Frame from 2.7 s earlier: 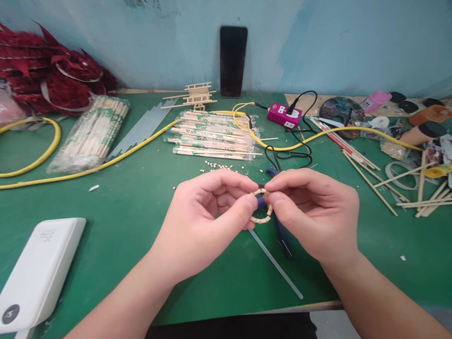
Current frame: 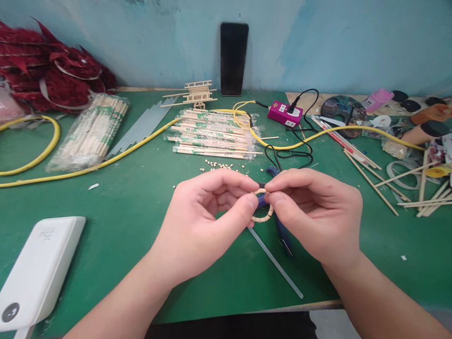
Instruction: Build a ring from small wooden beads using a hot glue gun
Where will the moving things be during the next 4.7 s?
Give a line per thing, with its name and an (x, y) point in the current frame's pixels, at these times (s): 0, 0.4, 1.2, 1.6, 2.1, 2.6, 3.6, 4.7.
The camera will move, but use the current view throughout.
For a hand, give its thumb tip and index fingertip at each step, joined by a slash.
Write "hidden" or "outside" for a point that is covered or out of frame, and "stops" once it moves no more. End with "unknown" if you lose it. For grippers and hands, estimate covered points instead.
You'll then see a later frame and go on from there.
left hand: (265, 204)/(261, 193) (264, 196)/(261, 194) (262, 195)/(260, 193) (262, 196)/(261, 194) (262, 195)/(261, 193) (262, 194)/(259, 193) (265, 205)/(260, 194) (266, 207)/(259, 196)

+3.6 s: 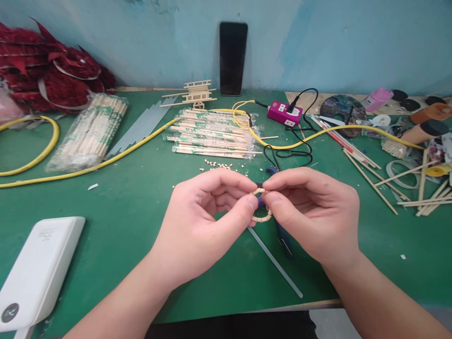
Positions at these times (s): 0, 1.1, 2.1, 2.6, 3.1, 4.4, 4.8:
left hand: (264, 205)/(259, 194) (265, 207)/(258, 195) (255, 200)/(260, 196) stops

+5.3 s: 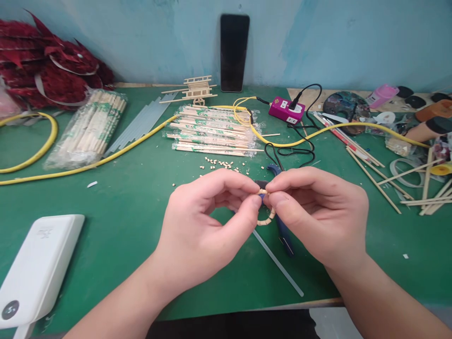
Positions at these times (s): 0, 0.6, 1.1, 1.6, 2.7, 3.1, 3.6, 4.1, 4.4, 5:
right hand: (270, 197)/(268, 196) (270, 196)/(270, 197) (270, 194)/(270, 190) (267, 197)/(268, 196) (268, 200)/(268, 197) (268, 200)/(268, 195) (264, 203)/(269, 216) (264, 199)/(268, 212) (266, 200)/(270, 214) (266, 200)/(270, 216)

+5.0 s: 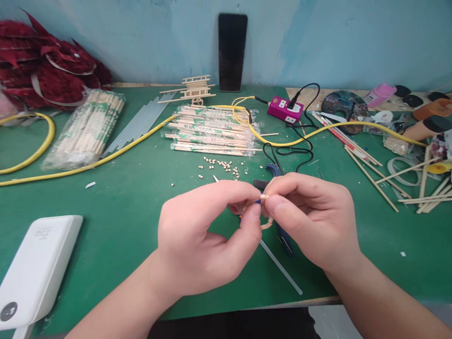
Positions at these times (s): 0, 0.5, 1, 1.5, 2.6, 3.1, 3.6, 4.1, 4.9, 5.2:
left hand: (248, 206)/(263, 207) (248, 204)/(261, 207) (248, 205)/(263, 208) (248, 206)/(263, 207) (247, 203)/(260, 211) (245, 203)/(255, 210) (248, 201)/(256, 209) (248, 202)/(257, 209) (249, 204)/(260, 212) (255, 213)/(260, 210)

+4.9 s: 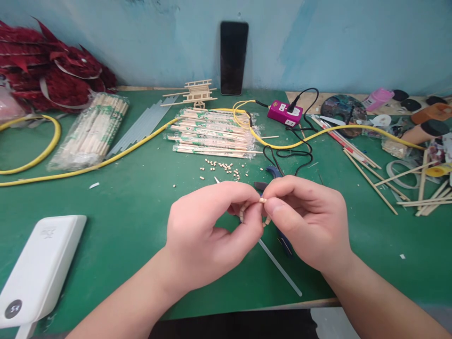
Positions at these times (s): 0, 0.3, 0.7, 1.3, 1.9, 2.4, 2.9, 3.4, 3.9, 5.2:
wooden bead ring: (256, 214) (260, 214) (258, 216) (259, 212) (260, 208) (259, 208) (259, 209) (247, 190) (252, 184) (255, 196)
left hand: (250, 204)/(260, 212) (256, 214)/(260, 210) (257, 207)/(259, 205) (262, 209)/(255, 206) (261, 200)/(257, 203) (256, 196)/(256, 205) (258, 190)/(258, 202) (242, 172)/(246, 187) (244, 169)/(247, 187) (255, 175)/(261, 192)
right hand: (264, 202)/(266, 214) (265, 202)/(268, 215) (263, 205)/(267, 220) (263, 203)/(265, 217) (263, 199)/(265, 212) (263, 200)/(266, 213) (264, 201)/(265, 215) (260, 197)/(257, 209) (265, 191)/(266, 203) (256, 196)/(252, 188)

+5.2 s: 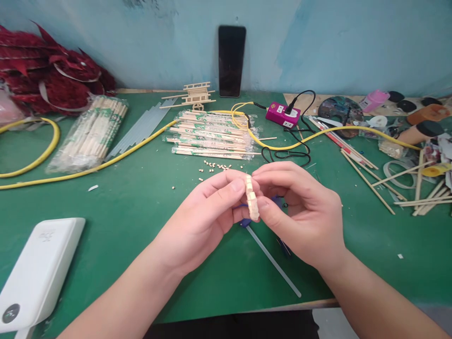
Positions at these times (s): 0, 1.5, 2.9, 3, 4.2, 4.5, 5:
wooden bead ring: (252, 198) (253, 191) (241, 183) (243, 185) (253, 196) (253, 197) (254, 199)
left hand: (252, 177)/(258, 194) (244, 175)/(246, 197) (239, 174)/(239, 188) (242, 176)/(242, 191) (249, 183)/(246, 200) (246, 179)/(246, 199) (246, 176)/(248, 198)
right hand: (254, 197)/(249, 189) (321, 162)/(325, 173) (261, 186)/(270, 167) (250, 194)/(259, 177) (335, 132)/(324, 147) (297, 156)/(267, 169) (266, 170)/(268, 196)

